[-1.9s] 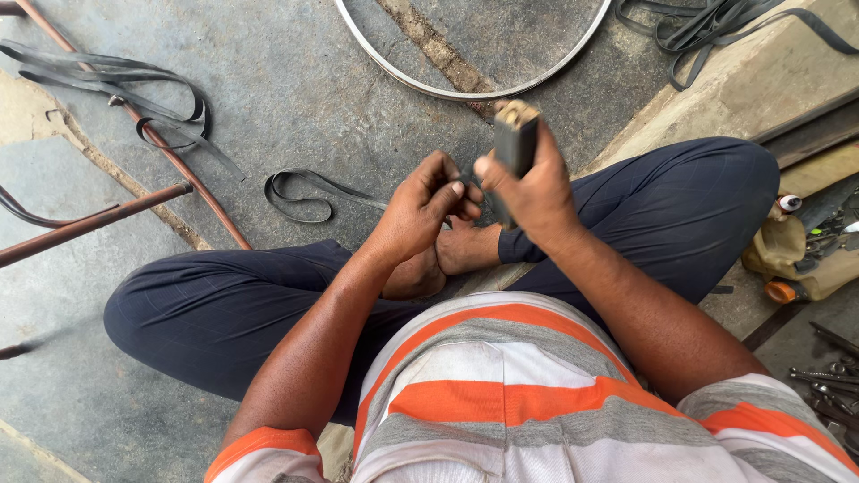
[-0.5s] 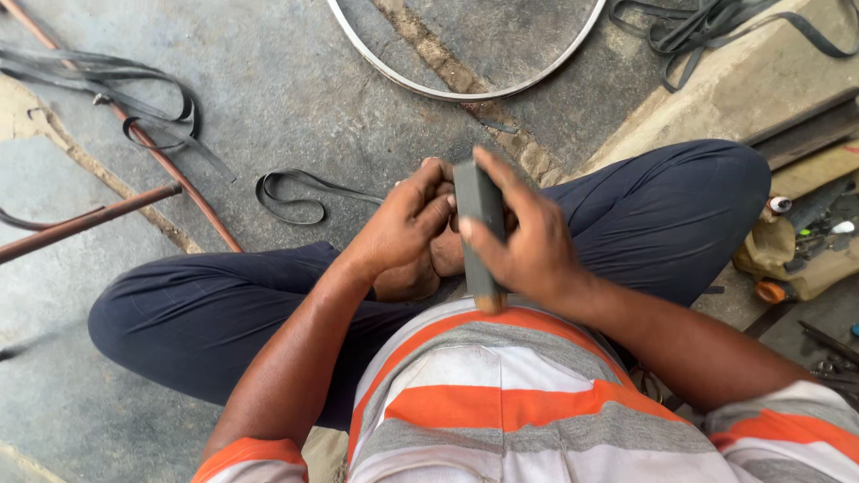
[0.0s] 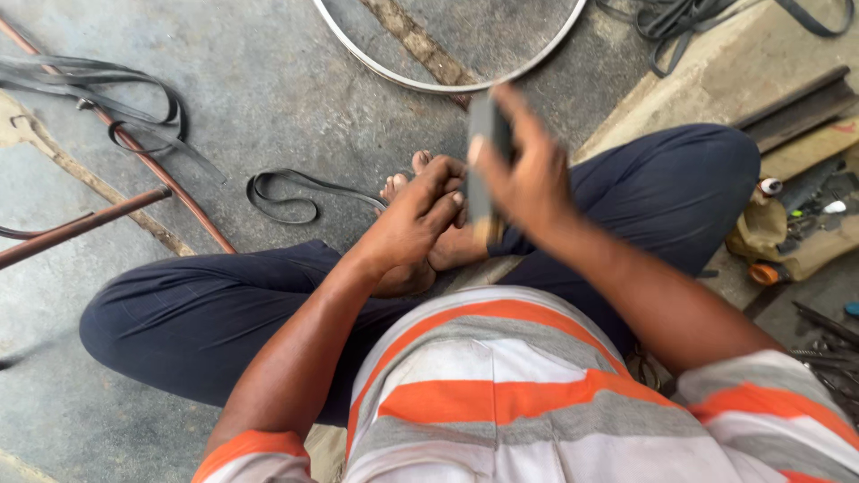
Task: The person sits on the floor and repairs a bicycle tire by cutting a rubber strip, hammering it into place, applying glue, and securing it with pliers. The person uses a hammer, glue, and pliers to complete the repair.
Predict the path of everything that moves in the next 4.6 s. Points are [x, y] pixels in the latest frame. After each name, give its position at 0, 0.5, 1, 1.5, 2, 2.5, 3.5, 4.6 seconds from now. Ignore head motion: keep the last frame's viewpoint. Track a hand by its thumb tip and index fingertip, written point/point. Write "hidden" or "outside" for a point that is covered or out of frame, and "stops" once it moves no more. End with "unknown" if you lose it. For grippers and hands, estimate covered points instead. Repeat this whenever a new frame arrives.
grey sanding block with wooden core: [486, 168] [515, 122] [508, 147] [477, 221] [473, 196] [488, 139] [413, 178] [426, 194]
black rubber strip: [306, 181] [308, 179] [298, 173] [299, 174] [299, 181] [297, 178] [255, 144] [294, 139]
left hand: [462, 196]/[473, 185] [469, 198]/[481, 183] [449, 186]/[458, 165] [449, 185]/[454, 176] [454, 192]/[462, 184] [459, 194]/[468, 178] [322, 138]/[322, 131] [386, 164]/[393, 164]
right hand: [477, 148]/[507, 85] [503, 111]/[551, 46] [500, 132]/[543, 67] [464, 199]/[488, 119] [464, 175]/[489, 104] [479, 132]/[511, 70] [426, 189]/[422, 147] [400, 177]/[419, 171]

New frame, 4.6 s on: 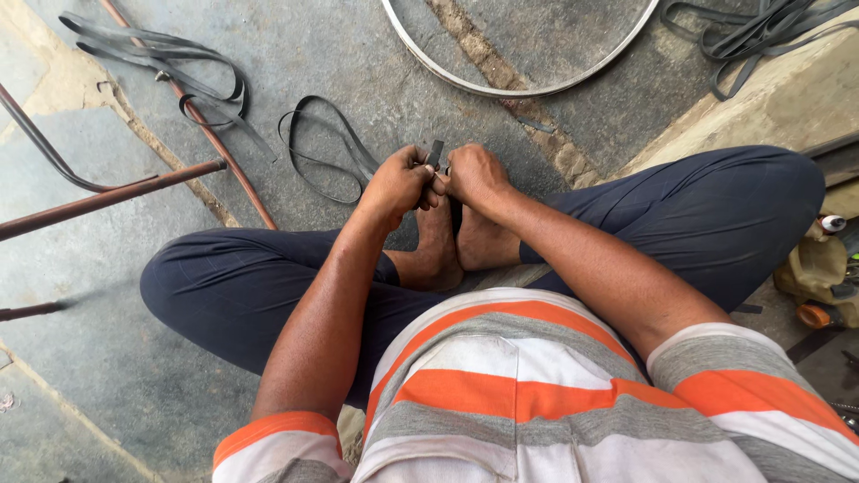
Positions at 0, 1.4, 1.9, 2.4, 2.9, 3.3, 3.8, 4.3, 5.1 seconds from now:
black rubber strip: [342, 131] [390, 115] [411, 122] [401, 130] [378, 163] [361, 163] stops
yellow and red glue tube: [827, 225] [827, 225] [858, 238] outside [493, 177] [489, 178] [484, 181] [479, 179] [498, 194]
left hand: [429, 165]/[436, 166] [457, 164]/[452, 171] [459, 178]/[462, 184] [465, 176]/[466, 179] [472, 171]/[474, 176] [476, 171]/[480, 174] [470, 173]/[474, 176] [466, 171]/[472, 173] [490, 189]/[491, 191]
right hand: [438, 180]/[458, 175] [579, 149]/[588, 121] outside outside [500, 202]/[503, 186] [495, 194]/[513, 174] [499, 195]/[491, 179] [491, 199]/[488, 181] [530, 161]/[521, 173]

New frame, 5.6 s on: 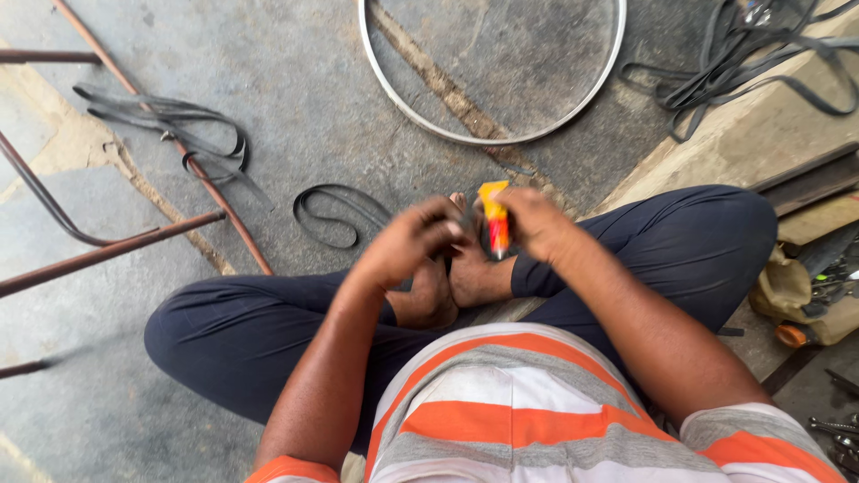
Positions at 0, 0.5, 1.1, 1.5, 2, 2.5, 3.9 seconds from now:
yellow and red glue tube: [495, 217] [489, 169] [456, 181] [450, 186] [442, 188] [441, 185] [407, 183]
left hand: [455, 225]/[459, 225] [422, 222]/[424, 225] [432, 225]/[437, 231] [434, 225]/[437, 230] [433, 224]/[434, 229] [433, 226]/[434, 231] [403, 174]/[404, 172]
right hand: [497, 191]/[485, 197] [502, 155]/[498, 156] [461, 171]/[463, 171] [454, 181]/[459, 175] [445, 183]/[452, 169] [445, 180]/[454, 164] [470, 183]/[461, 189]

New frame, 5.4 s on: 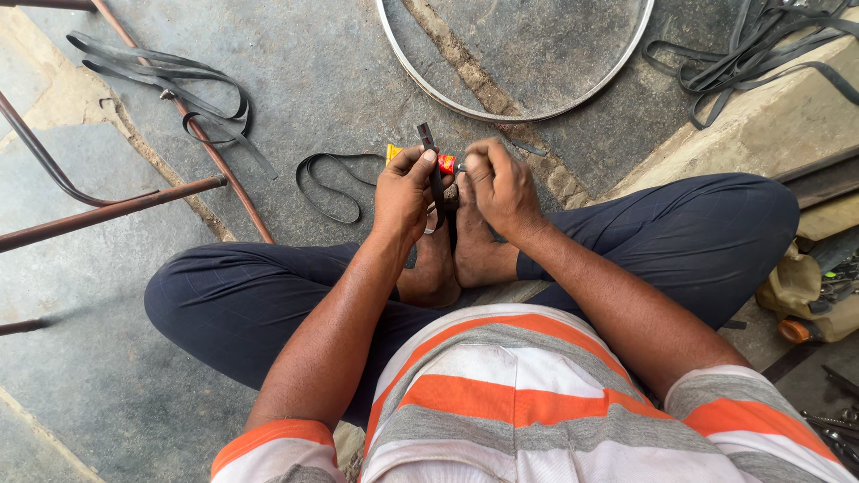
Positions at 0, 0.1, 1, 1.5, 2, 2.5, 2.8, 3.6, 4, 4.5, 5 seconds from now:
black rubber strip: [342, 164] [342, 164] [425, 185] [398, 159] [363, 163] [347, 168] stops
yellow and red glue tube: [424, 161] [427, 162] [838, 114] [819, 190] [803, 250] stops
left hand: [429, 155]/[433, 152] [432, 156]/[436, 153] [390, 152]/[387, 146] [445, 200]/[446, 202] stops
right hand: [466, 158]/[471, 158] [468, 164]/[469, 147] [851, 152]/outside [848, 223]/outside [504, 203]/[492, 178] [477, 208]/[453, 192] [475, 209]/[453, 194] [481, 206]/[456, 191] [481, 201]/[461, 188] [480, 204]/[458, 189] [477, 209]/[455, 191]

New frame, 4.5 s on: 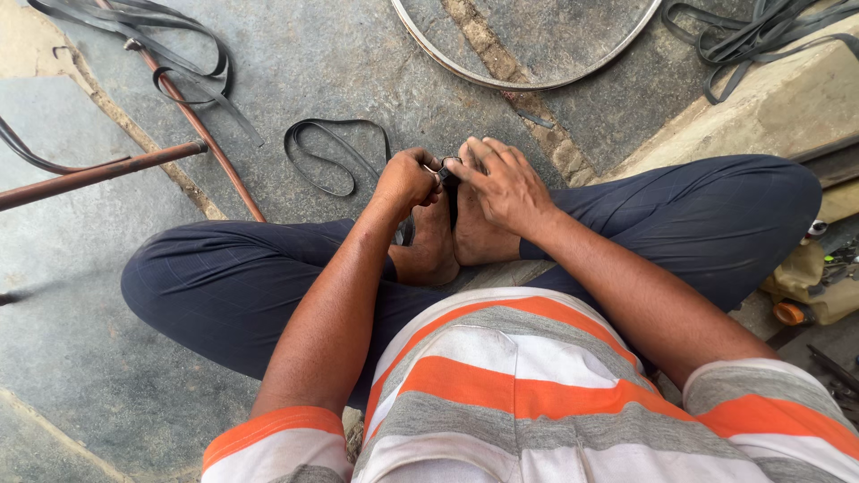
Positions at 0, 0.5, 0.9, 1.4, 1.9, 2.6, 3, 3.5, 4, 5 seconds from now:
black rubber strip: [337, 134] [335, 135] [338, 137] [336, 135] [334, 134] [335, 136] [337, 133] [330, 139] [307, 146] [327, 166]
left hand: [436, 178]/[439, 168] [436, 172]/[436, 171] [438, 175]/[436, 177] [442, 173]/[442, 179] [439, 174]/[439, 176] [440, 174]/[440, 179] [436, 176]/[435, 183] [402, 142]/[400, 143] [380, 122]/[374, 118] [400, 140]/[401, 140]
right hand: [477, 177]/[454, 160] [474, 182]/[450, 162] [477, 175]/[453, 158] [476, 181]/[446, 162] [475, 180]/[447, 162] [476, 179]/[449, 163] [478, 176]/[449, 156] [479, 169]/[469, 141] [463, 202]/[445, 168] [468, 215]/[451, 184]

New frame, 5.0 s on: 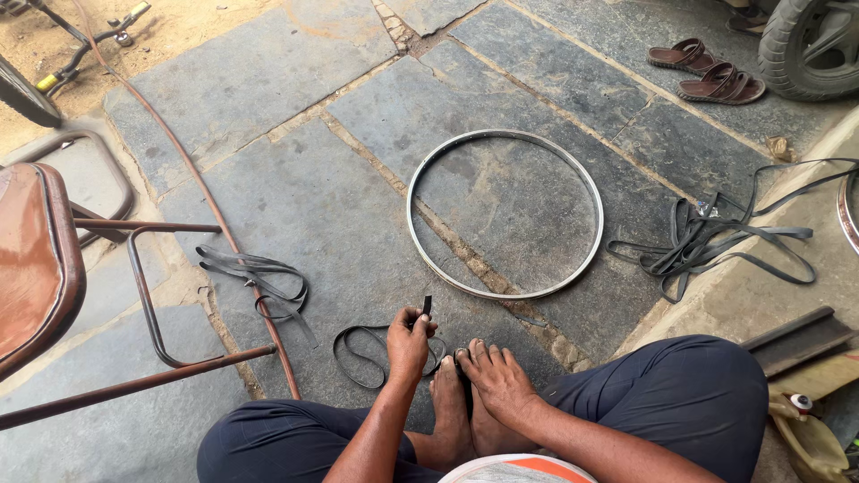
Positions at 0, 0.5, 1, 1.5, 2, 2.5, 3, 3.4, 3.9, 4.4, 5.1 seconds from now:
left hand: [423, 316]/[424, 316] [423, 319]/[423, 318] [434, 305]/[432, 302] [431, 304]/[427, 302] [416, 298]/[413, 296] [426, 299]/[422, 297] [412, 294]/[407, 292] [411, 294]/[407, 292] [423, 293]/[420, 291] [415, 289]/[411, 288] [410, 289]/[407, 288]
right hand: [479, 378]/[463, 351] [478, 376]/[464, 343] [456, 368]/[450, 335] [445, 381]/[440, 340] [437, 387]/[427, 343] [446, 364]/[434, 332] [421, 397]/[423, 332] [425, 405]/[422, 339] [446, 371]/[434, 329] [438, 373]/[425, 335] [432, 390]/[422, 332]

